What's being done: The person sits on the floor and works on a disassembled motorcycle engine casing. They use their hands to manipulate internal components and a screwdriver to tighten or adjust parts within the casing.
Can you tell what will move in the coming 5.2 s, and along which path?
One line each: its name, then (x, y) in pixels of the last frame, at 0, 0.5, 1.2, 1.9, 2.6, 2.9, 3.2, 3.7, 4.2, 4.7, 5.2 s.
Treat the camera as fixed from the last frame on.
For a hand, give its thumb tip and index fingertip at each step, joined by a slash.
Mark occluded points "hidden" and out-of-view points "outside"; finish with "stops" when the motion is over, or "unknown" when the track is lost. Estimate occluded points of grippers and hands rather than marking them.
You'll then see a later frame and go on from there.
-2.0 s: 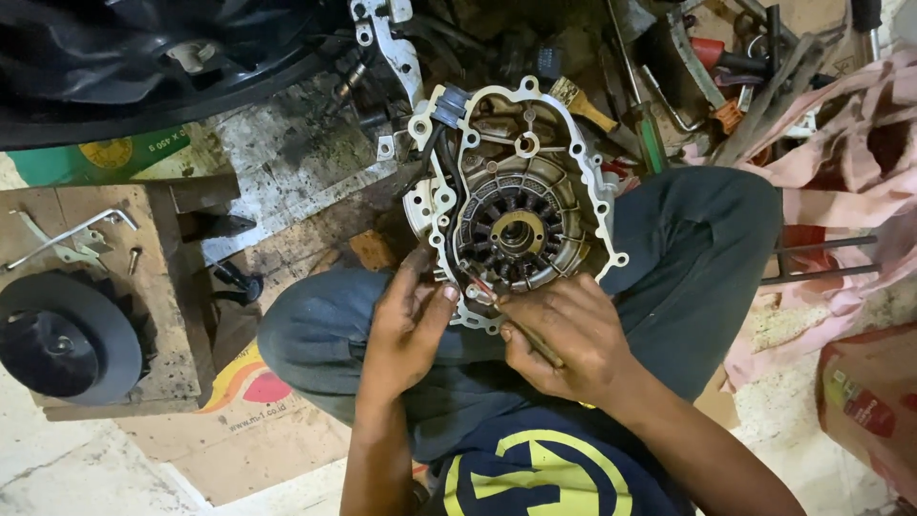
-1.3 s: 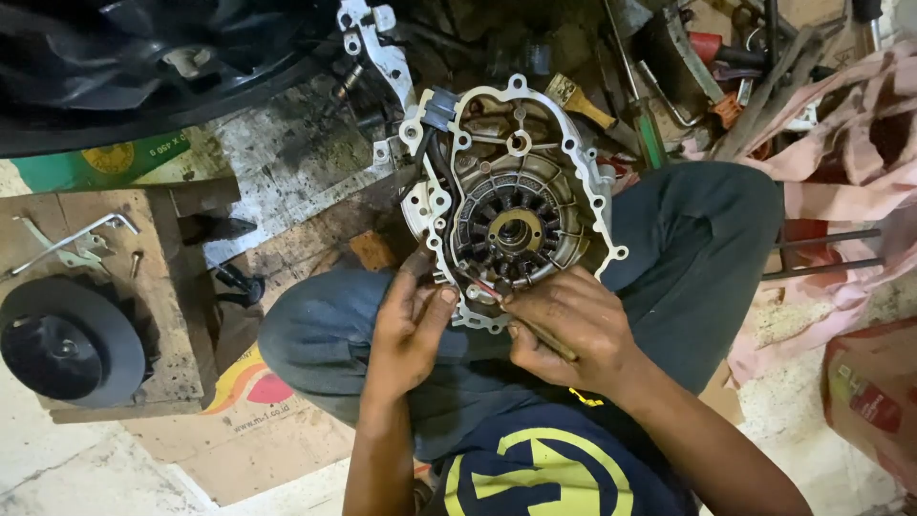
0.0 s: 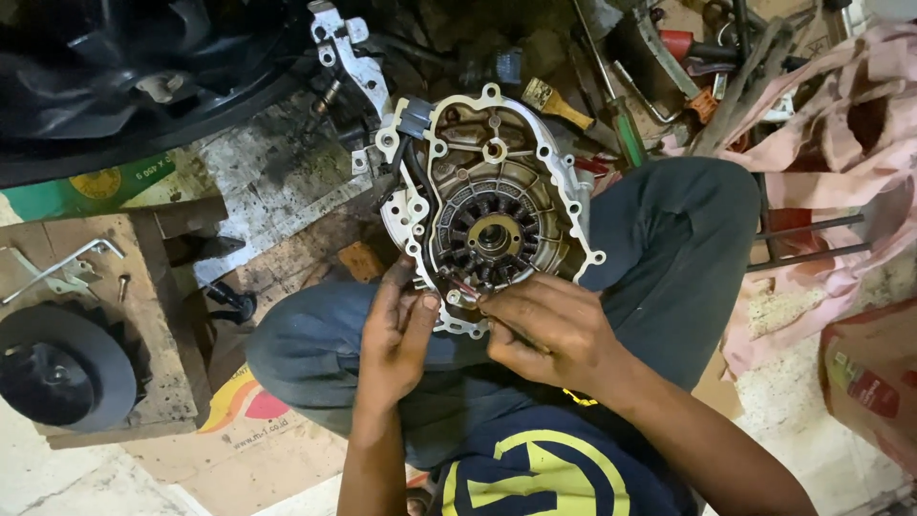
thin metal screwdriver tool: (476, 298) (475, 297) (475, 299) (470, 299) (516, 319) stops
left hand: (431, 297)/(417, 253) (430, 299)/(418, 256) (431, 300)/(418, 254) (430, 300)/(418, 256) (431, 300)/(418, 258) (431, 299)/(419, 256) (433, 302)/(422, 259) (432, 301)/(424, 259) (432, 301)/(428, 265) (434, 303)/(432, 273) (435, 305)/(430, 274)
right hand: (488, 320)/(483, 311) (486, 317)/(478, 310) (491, 313)/(482, 312) (482, 313)/(479, 311) (495, 312)/(487, 298) (493, 309)/(488, 296) (494, 305)/(487, 295) (494, 307)/(483, 292) (498, 309)/(489, 295) (492, 307)/(483, 287) (494, 309)/(488, 295)

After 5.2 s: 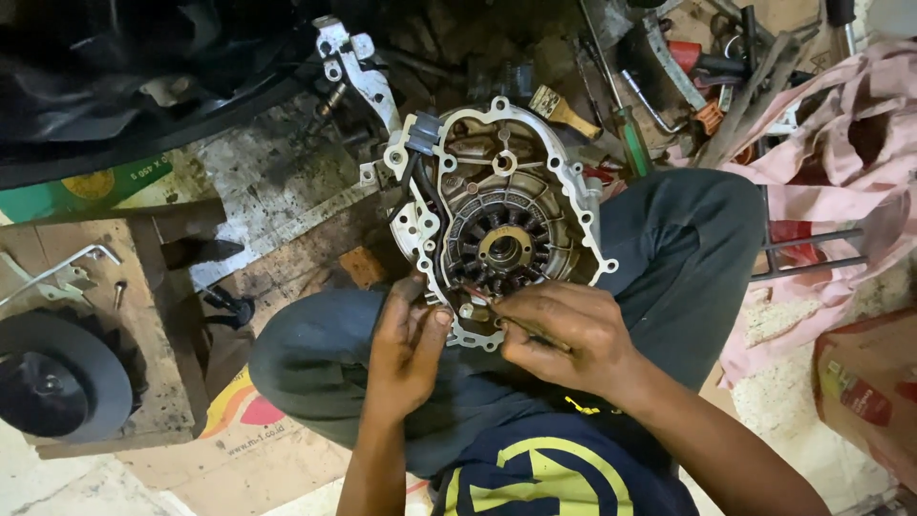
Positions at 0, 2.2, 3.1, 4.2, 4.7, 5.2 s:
silver engine casing with stator: (502, 228) (481, 219) stops
small metal retaining clip: hidden hidden (445, 404) (435, 306) (436, 321) (455, 314)
left hand: (441, 314)/(436, 283) (90, 288)/(60, 279) (439, 394)/(451, 424) (445, 336)/(422, 318) (449, 339)/(433, 326) (454, 340)/(441, 323)
right hand: (503, 321)/(498, 307) (747, 173)/(766, 130) (518, 406)/(510, 364) (459, 311)/(442, 305) (454, 334)/(444, 312) (471, 343)/(460, 310)

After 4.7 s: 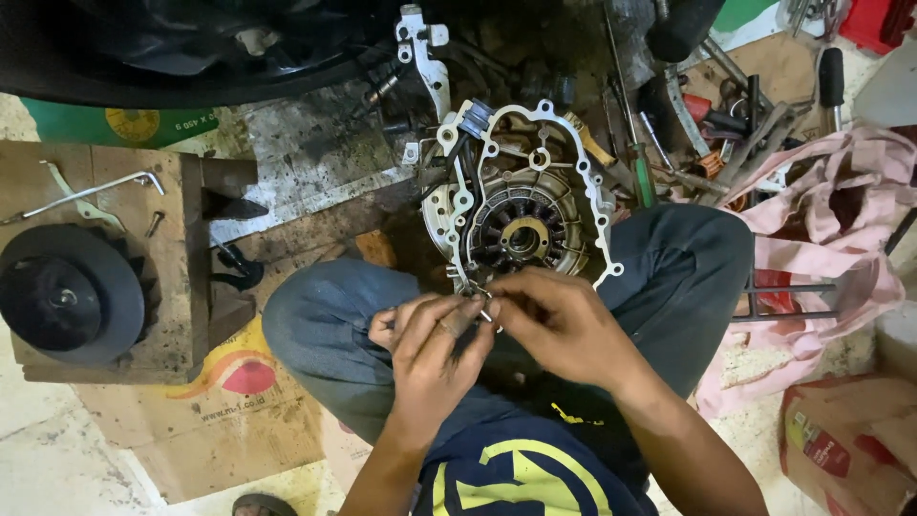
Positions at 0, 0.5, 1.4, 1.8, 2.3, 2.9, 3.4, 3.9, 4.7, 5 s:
small metal retaining clip: (480, 300) (498, 295) (492, 261) (481, 264) (475, 263) (475, 265) (474, 267) (481, 277) (492, 295) (507, 294)
left hand: (486, 319)/(479, 303) (489, 321)/(486, 300) (450, 305)/(444, 302) (449, 304)/(443, 293) (442, 317)/(450, 283) (442, 317)/(452, 283) (445, 321)/(455, 282) (437, 317)/(450, 276) (474, 294)/(476, 292) (502, 280)/(489, 283)
right hand: (497, 311)/(489, 292) (511, 321)/(503, 292) (506, 269)/(498, 268) (495, 269)/(492, 268) (490, 266)/(492, 262) (490, 277)/(489, 265) (489, 278)/(484, 262) (491, 282)/(491, 269) (517, 306)/(518, 279) (515, 311)/(521, 298)

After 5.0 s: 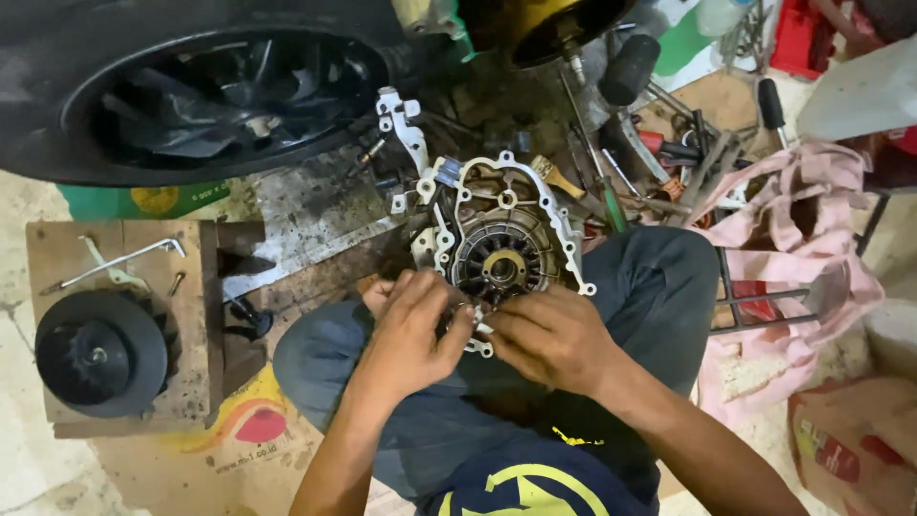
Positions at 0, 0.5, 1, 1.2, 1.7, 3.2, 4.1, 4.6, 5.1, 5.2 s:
left hand: (471, 304)/(461, 309) (476, 348)/(469, 298) (459, 344)/(467, 299) (470, 348)/(461, 308) (476, 321)/(469, 291) (471, 325)/(479, 322) (454, 339)/(452, 314) (484, 356)/(466, 303) (473, 359)/(461, 289) (475, 360)/(461, 286)
right hand: (489, 332)/(494, 321) (482, 324)/(489, 321) (479, 319)/(481, 317) (490, 317)/(496, 315) (500, 307)/(486, 305) (492, 328)/(487, 321) (484, 323)/(497, 326) stops

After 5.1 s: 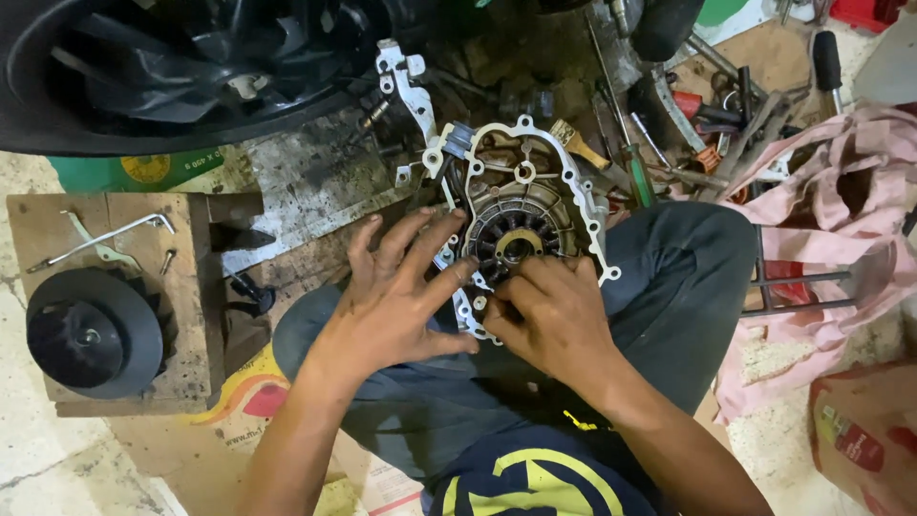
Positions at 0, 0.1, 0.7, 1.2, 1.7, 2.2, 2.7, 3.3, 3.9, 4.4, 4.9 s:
silver engine casing with stator: (517, 228) (515, 228) (513, 227) (513, 229) (514, 227) (512, 224) (487, 224) (484, 214) (492, 228) (491, 228) (525, 233)
left hand: (478, 340)/(468, 265) (481, 341)/(468, 262) (477, 347)/(463, 237) (481, 349)/(467, 250) (480, 346)/(466, 248) (478, 343)/(466, 244) (457, 321)/(453, 259) (433, 281)/(442, 261) (453, 311)/(450, 295) (460, 304)/(452, 297) (470, 285)/(480, 271)
right hand: (490, 297)/(500, 302) (489, 297)/(500, 301) (489, 297)/(499, 301) (486, 297)/(497, 302) (489, 295)/(501, 301) (495, 293)/(501, 301) (510, 284)/(514, 274) (465, 268)/(474, 269) (443, 279)/(448, 268) (489, 252)/(486, 241) (589, 293)/(592, 279)

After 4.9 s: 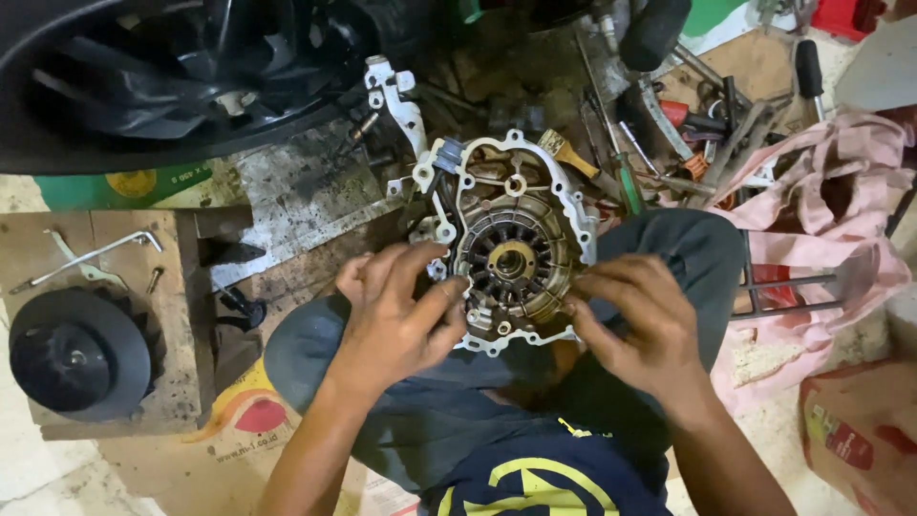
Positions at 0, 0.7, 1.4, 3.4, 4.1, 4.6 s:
silver engine casing with stator: (507, 244) (512, 241) (491, 245) (501, 247) (476, 245) (477, 245)
dark long-handled pliers: (736, 145) (736, 145) (736, 145) hidden (530, 335) (499, 319)
left hand: (456, 296)/(465, 283) (453, 323)/(467, 290) (439, 330)/(462, 285) (429, 304)/(442, 266) (399, 295)/(410, 265) (401, 295)/(410, 267)
right hand: (572, 300)/(575, 286) (610, 307)/(611, 298) (748, 211)/(755, 201) unknown

